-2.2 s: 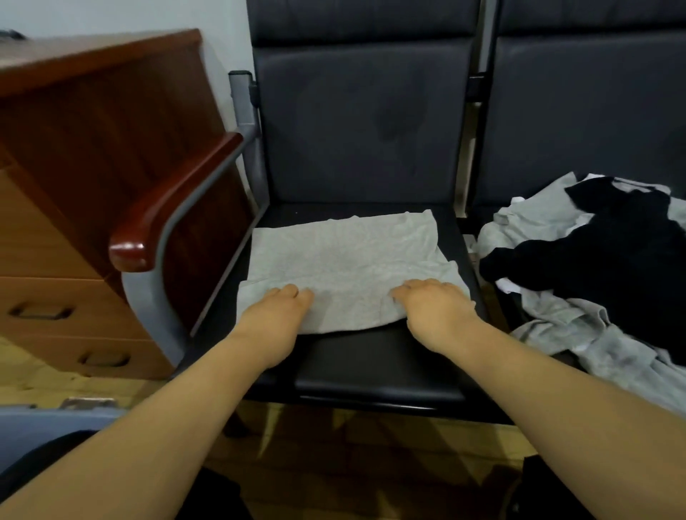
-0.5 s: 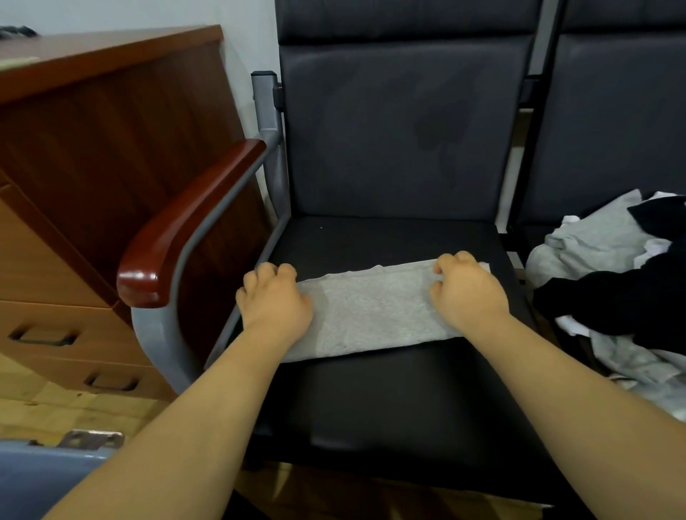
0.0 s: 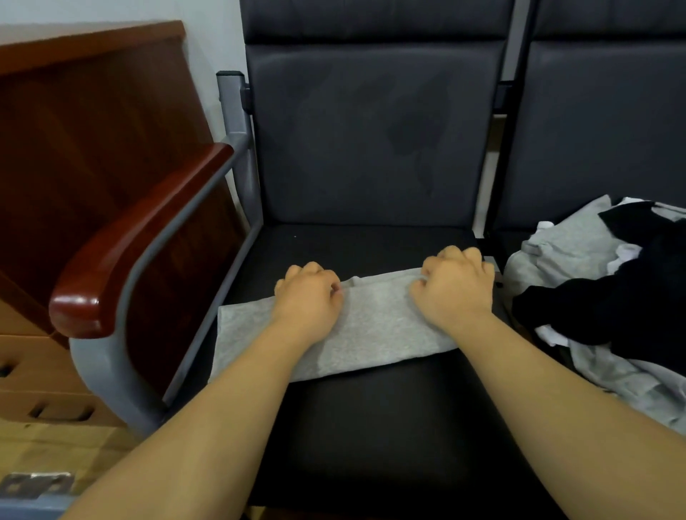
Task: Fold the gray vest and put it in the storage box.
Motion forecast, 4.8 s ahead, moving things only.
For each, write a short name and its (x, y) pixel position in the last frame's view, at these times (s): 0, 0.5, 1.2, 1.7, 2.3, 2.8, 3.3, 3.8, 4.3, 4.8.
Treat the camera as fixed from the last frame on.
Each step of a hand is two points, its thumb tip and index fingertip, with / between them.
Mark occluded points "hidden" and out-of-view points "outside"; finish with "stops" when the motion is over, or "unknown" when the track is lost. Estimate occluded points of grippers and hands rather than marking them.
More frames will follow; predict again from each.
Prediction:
gray vest: (359, 325) (358, 318) (352, 315) (412, 347) (420, 345) (416, 372) (408, 377) (402, 345) (407, 352) (158, 342)
left hand: (340, 285)/(340, 283) (334, 275)/(330, 286) (374, 313)/(365, 316) (394, 382)/(368, 338) (418, 449)/(428, 424) (347, 376)/(349, 384) (350, 309)/(351, 311) (363, 281)/(348, 288) (366, 363)/(349, 363) (73, 334)/(80, 315)
right hand: (422, 279)/(428, 281) (414, 267)/(422, 268) (426, 309)/(429, 320) (451, 393)/(444, 397) (455, 453)/(454, 418) (434, 405)/(440, 395) (431, 326)/(426, 319) (428, 299)/(434, 291) (395, 325)/(400, 314) (192, 279)/(190, 257)

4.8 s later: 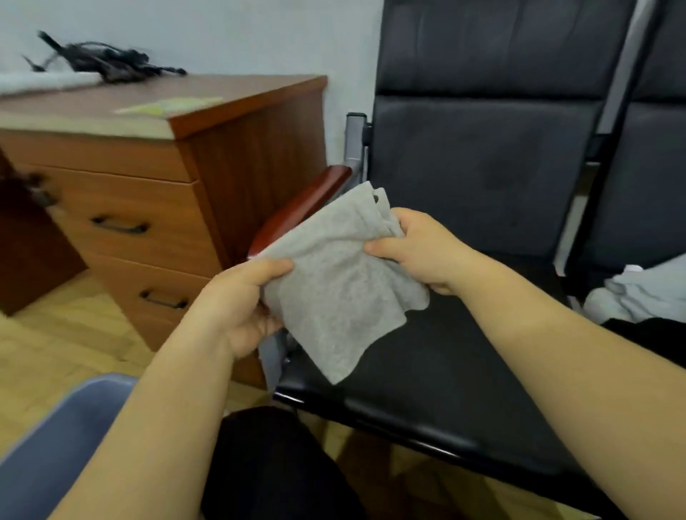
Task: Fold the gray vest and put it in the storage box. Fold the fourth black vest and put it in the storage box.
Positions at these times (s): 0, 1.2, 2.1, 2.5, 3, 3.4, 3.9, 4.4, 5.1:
gray vest: (338, 281) (91, 510) hidden hidden hidden hidden hidden hidden hidden
black vest: (656, 335) (656, 335) (656, 335) (656, 335) outside outside outside outside (496, 415)
left hand: (295, 266)/(291, 258) (69, 475)/(61, 500) (484, 339)/(475, 302) outside/(684, 328) outside outside outside outside (401, 326)/(397, 319)
right hand: (363, 246)/(361, 233) (114, 434)/(129, 409) (536, 372)/(533, 336) outside outside outside outside outside (491, 295)/(481, 299)

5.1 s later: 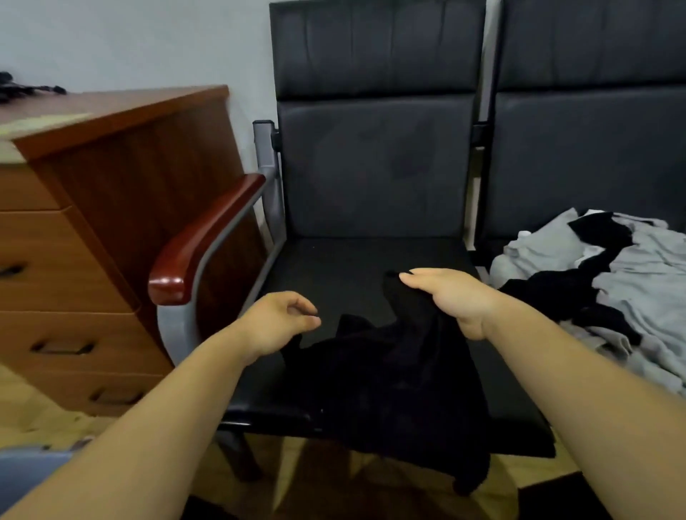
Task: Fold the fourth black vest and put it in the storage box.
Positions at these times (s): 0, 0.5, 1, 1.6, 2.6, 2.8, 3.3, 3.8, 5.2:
black vest: (394, 386) (392, 371) (385, 373) (398, 372) (369, 374) (366, 379) (386, 380) (409, 400) (396, 368)
left hand: (320, 322)/(316, 315) (358, 280)/(364, 281) (364, 251)/(369, 263) (398, 306)/(388, 318) (345, 266)/(354, 268) (344, 273)/(352, 275) (330, 276)/(340, 280) (429, 354)/(420, 349) (324, 241)/(347, 219)
right hand: (394, 275)/(390, 281) (397, 281)/(394, 297) (381, 320)/(403, 315) (407, 276)/(407, 280) (396, 394)/(390, 379) (373, 362)/(405, 372) (430, 328)/(445, 323) (429, 311)/(442, 319) (438, 234)/(454, 223)

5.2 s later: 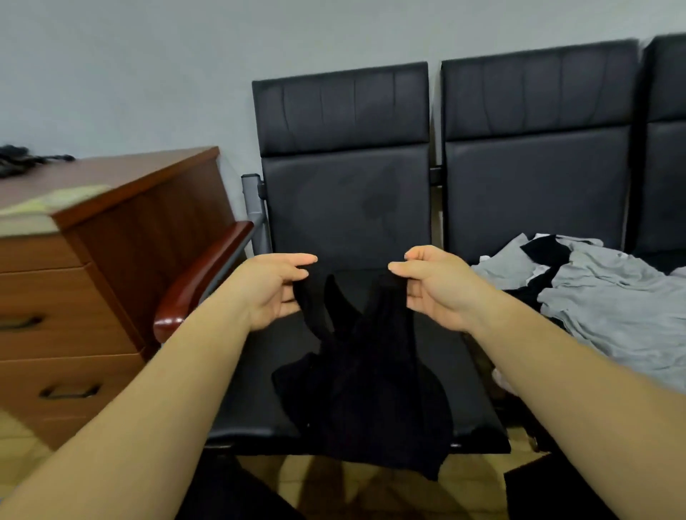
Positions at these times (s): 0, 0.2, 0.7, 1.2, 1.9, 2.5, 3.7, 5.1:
black vest: (367, 381) (360, 347) (324, 247) (337, 226) (324, 224) (340, 240) (332, 237) (334, 305)
left hand: (301, 279)/(318, 261) (285, 222)/(305, 201) (234, 77)/(241, 88) (195, 39)/(211, 28) (205, 59)/(217, 39) (245, 134)/(243, 136) (245, 86)/(256, 80) (288, 234)/(285, 225)
right hand: (388, 268)/(398, 259) (393, 211)/(390, 192) (408, 44)/(382, 8) (394, 84)/(394, 75) (353, 32)/(349, 43) (349, 111)/(342, 108) (342, 94)/(332, 105) (359, 224)/(364, 213)

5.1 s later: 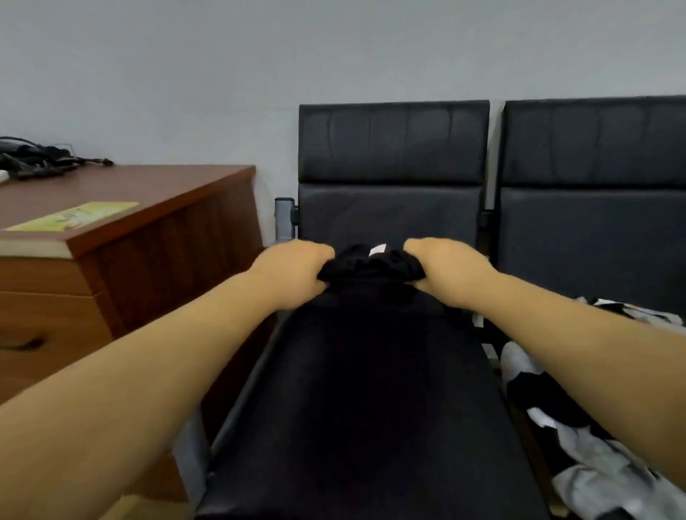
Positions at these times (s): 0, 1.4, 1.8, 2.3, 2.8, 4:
black vest: (370, 375) (391, 483) (391, 461) (402, 468) (409, 455) (407, 407)
left hand: (324, 281)/(322, 271) (335, 472)/(316, 485) (358, 463)/(335, 448) (406, 438)/(389, 398) (420, 415)/(392, 396) (386, 331)/(383, 316)
right hand: (407, 279)/(415, 268) (425, 498)/(429, 499) (460, 475)/(464, 469) (492, 490)/(501, 487) (474, 427)/(471, 423) (465, 339)/(465, 331)

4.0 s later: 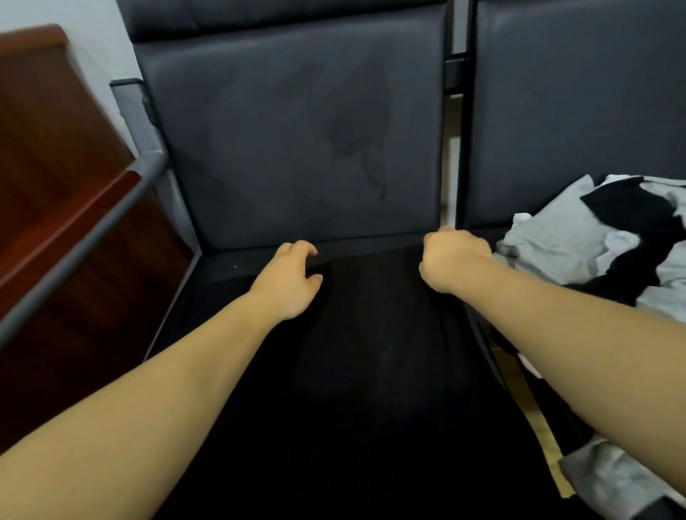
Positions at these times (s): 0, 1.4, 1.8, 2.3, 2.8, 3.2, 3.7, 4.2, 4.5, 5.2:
black vest: (359, 370) (322, 375) (319, 467) (329, 455) outside outside (328, 392) (323, 402) (317, 406) (294, 452)
left hand: (320, 273)/(315, 251) (270, 283)/(234, 257) (294, 486)/(269, 408) outside outside outside (199, 371)/(227, 373) outside/(272, 483) outside/(212, 495) (101, 477)/(125, 478)
right hand: (432, 264)/(431, 252) (351, 275)/(378, 245) (378, 513)/(389, 514) outside outside outside (411, 320)/(381, 344) outside/(397, 485) (448, 477)/(423, 456) (405, 448)/(411, 461)

